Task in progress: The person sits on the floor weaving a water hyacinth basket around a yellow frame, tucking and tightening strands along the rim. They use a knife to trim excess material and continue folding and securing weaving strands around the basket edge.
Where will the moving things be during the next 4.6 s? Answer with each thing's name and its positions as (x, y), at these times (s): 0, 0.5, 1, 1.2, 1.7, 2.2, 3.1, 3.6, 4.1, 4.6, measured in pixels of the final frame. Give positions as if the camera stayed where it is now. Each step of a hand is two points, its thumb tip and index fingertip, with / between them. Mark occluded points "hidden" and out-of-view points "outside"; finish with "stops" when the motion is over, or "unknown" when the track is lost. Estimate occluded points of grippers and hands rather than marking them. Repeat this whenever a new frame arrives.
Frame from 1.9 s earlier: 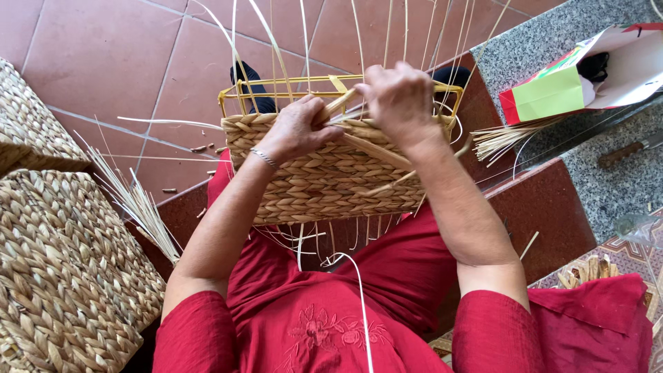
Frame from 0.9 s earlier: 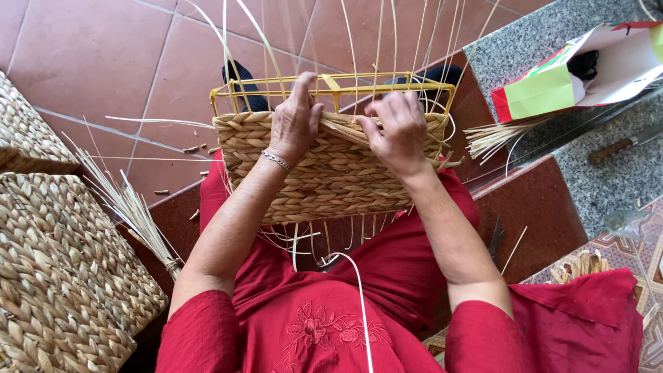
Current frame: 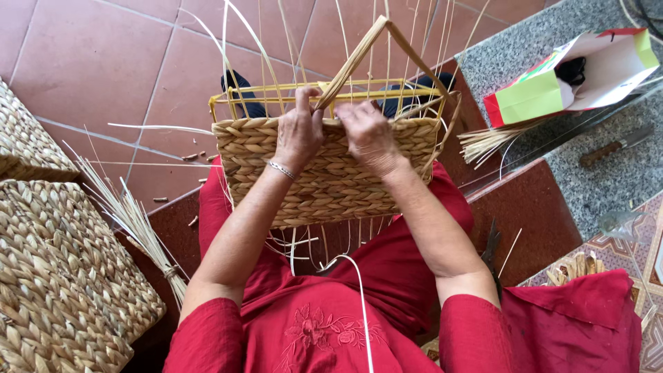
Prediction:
long water hyacinth strand with dark tip: (383, 23) (369, 43) (344, 70) (350, 73) (270, 61) (160, 100) (229, 105) (291, 106) (339, 111) (378, 115)
left hand: (319, 109)/(313, 94) (318, 129)/(319, 109) (322, 130)/(325, 128) (330, 108)/(323, 101) (288, 53)/(288, 55) (284, 109)/(286, 107) (303, 108)/(302, 105) (301, 106)/(302, 104) (276, 105)/(282, 103) (267, 123)/(255, 102)
right hand: (343, 113)/(336, 107) (337, 109)/(333, 113) (336, 110)/(329, 109) (337, 110)/(336, 114) (345, 107)/(343, 112) (343, 113)/(346, 118) (341, 113)/(347, 116) (354, 120)/(359, 121) (413, 120)/(406, 124) (418, 115)/(409, 124)

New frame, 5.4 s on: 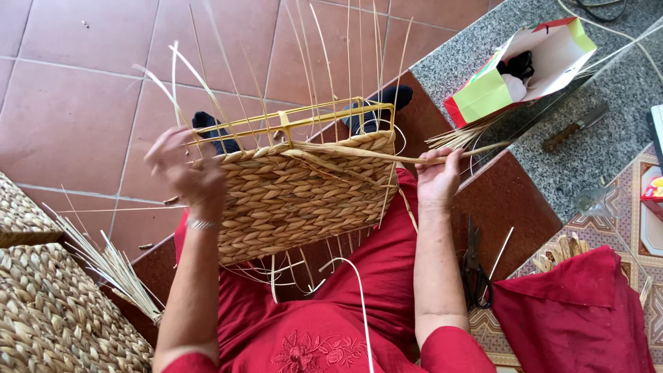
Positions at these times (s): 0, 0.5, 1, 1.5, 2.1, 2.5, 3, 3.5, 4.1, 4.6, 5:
woven water hyacinth basket with yellow frame: (295, 190) (298, 186) (299, 181) (298, 184) (298, 180) (298, 178) (294, 180) (290, 181) (286, 182) (281, 185) (278, 185)
long water hyacinth strand with dark tip: (399, 159) (400, 151) (400, 150) (393, 149) (399, 149) (385, 132) (361, 142) (340, 156) stops
left hand: (211, 145)/(203, 136) (280, 97)/(267, 103) (349, 33)/(349, 26) unknown
right hand: (464, 151)/(443, 152) (451, 143)/(433, 147) (449, 145)/(432, 150) (451, 144)/(435, 150) (449, 142)/(429, 162) (394, 112)/(389, 105) (365, 107)/(366, 107) (359, 110)/(360, 106) (302, 124)/(298, 117) (272, 127)/(272, 123) (266, 129)/(266, 127)

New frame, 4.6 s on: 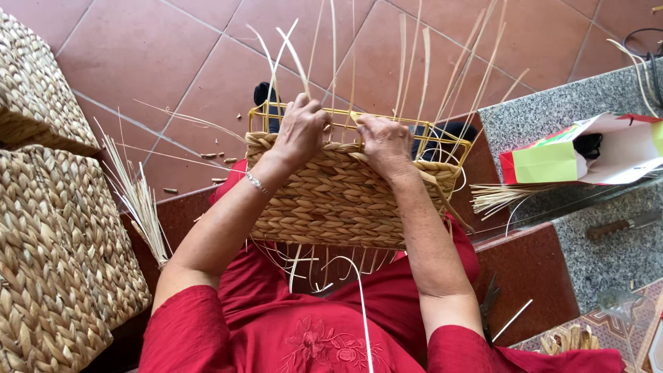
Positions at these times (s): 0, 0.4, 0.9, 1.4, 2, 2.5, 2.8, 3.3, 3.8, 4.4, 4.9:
woven water hyacinth basket with yellow frame: (347, 184) (345, 183) (350, 181) (353, 185) (347, 185) (351, 185) (350, 185) (351, 186) (349, 183) (374, 185) (383, 187)
long water hyacinth strand with dark tip: (430, 180) (430, 180) (430, 180) (395, 160) (399, 161) (409, 154) (407, 153) (420, 182) (436, 194) (460, 204) (468, 213)
left hand: (327, 117)/(330, 116) (264, 109)/(265, 110) (269, 112)/(263, 106) (344, 146)/(354, 139) (366, 146)/(365, 145) (369, 156)/(389, 145) (383, 167)/(375, 157) (378, 157)/(379, 151) (379, 139)/(376, 133) (383, 145)/(383, 143) (386, 148)/(385, 148)
right hand: (359, 127)/(359, 123) (356, 127)/(354, 125) (362, 125)/(366, 118) (396, 164)/(408, 162) (391, 180)/(406, 169) (408, 153)/(410, 151) (410, 149)/(412, 148) (396, 153)/(409, 153) (441, 170)/(450, 179) (549, 299)/(550, 304) (574, 345)/(583, 344)

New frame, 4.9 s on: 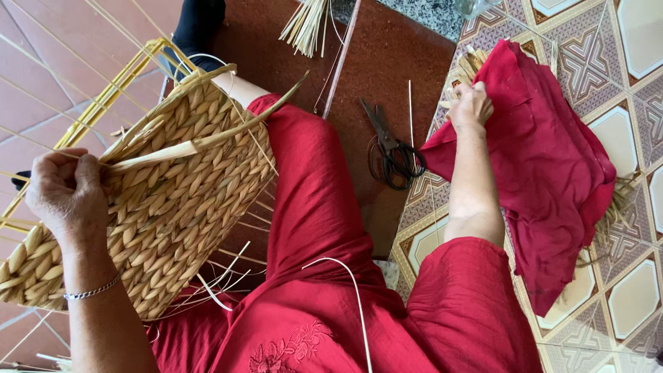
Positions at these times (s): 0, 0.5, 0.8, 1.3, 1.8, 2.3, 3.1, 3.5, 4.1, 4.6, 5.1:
woven water hyacinth basket with yellow frame: (150, 186) (142, 192) (125, 205) (94, 234) (111, 230) (116, 223) (110, 227) (109, 230) (114, 227) (110, 229) (103, 231)
long water hyacinth strand with dark tip: (197, 146) (191, 147) (179, 155) (216, 139) (227, 131) hidden hidden hidden hidden hidden hidden
long golden water hyacinth strand: hidden hidden (415, 103) (208, 97) (211, 88) (207, 80) (222, 110) (224, 95) (240, 98) (233, 105) (159, 19)
left hand: (88, 160)/(86, 163) (83, 160)/(78, 159) (77, 164)/(67, 167) (78, 192)/(66, 198) (75, 174)/(58, 177) (90, 156)/(85, 142) (105, 146)/(96, 152) (86, 164)/(80, 165) (92, 141)/(70, 138) (106, 141)/(107, 128) (138, 160)/(123, 151)
right hand: (450, 93)/(455, 85) (441, 86)/(444, 83) (339, 66)/(341, 67) (80, 174)/(75, 169) (84, 172)/(85, 168) (150, 168)/(147, 148) (112, 114)/(123, 102) (102, 147)/(120, 121) (132, 141)/(142, 121) (162, 140)/(156, 121) (98, 88)/(105, 88)

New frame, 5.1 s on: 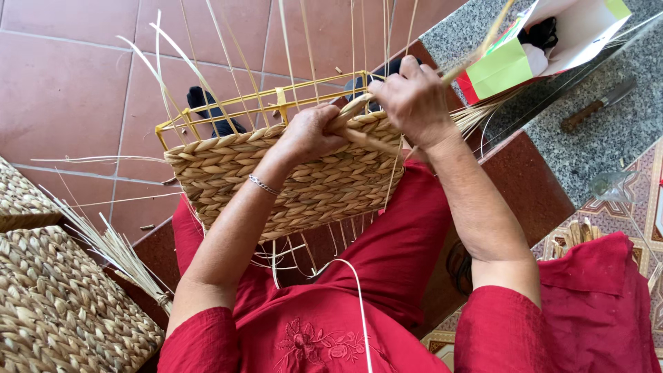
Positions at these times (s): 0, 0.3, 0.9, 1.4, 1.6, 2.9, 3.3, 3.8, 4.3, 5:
long golden water hyacinth strand: (448, 77) (383, 101) (356, 120) (415, 111) (416, 107) (416, 111) (366, 117) (383, 122) (401, 116) (398, 103)
left hand: (343, 140)/(337, 128) (335, 108)/(334, 102) (338, 112)/(332, 109) (335, 142)/(339, 131) (336, 140)/(342, 125) (339, 122)/(333, 116) (339, 112)/(333, 92) (347, 122)/(349, 118) (342, 128)/(355, 111) (363, 102)/(353, 110)
right hand: (375, 88)/(378, 90) (382, 109)/(391, 103) (350, 119)/(369, 116) (354, 115)/(358, 112) (338, 117)/(342, 112) (346, 117)/(360, 115) (363, 127)/(375, 125) (382, 152)/(388, 143) (405, 108)/(416, 108) (409, 99)/(418, 99)

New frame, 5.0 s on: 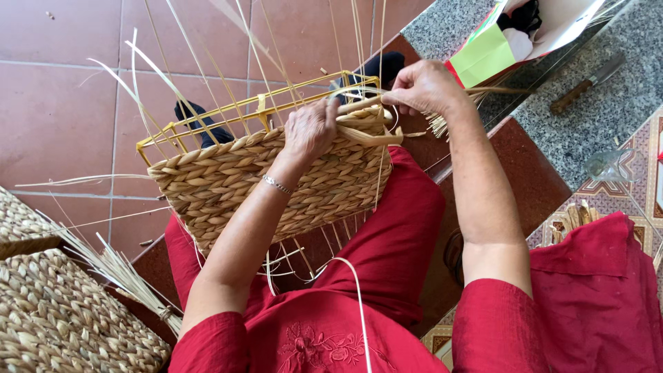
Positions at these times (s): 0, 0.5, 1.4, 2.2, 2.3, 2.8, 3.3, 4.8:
long golden water hyacinth strand: (373, 102) (423, 93) (362, 114) (360, 133) (360, 125) (364, 106) (377, 107) (388, 156)
left hand: (337, 104)/(329, 113) (331, 119)/(326, 116) (211, 153)/(201, 143) (158, 148)/(155, 137) (160, 143)/(156, 133) (316, 137)/(326, 122) (338, 111)/(346, 105) (366, 118)/(351, 91)
right hand: (384, 97)/(393, 96) (342, 111)/(357, 105) (377, 110)/(386, 108) (383, 127)/(387, 134) (379, 119)/(384, 125) (362, 150)/(371, 125) (374, 141)/(380, 133) (380, 89)/(380, 98)

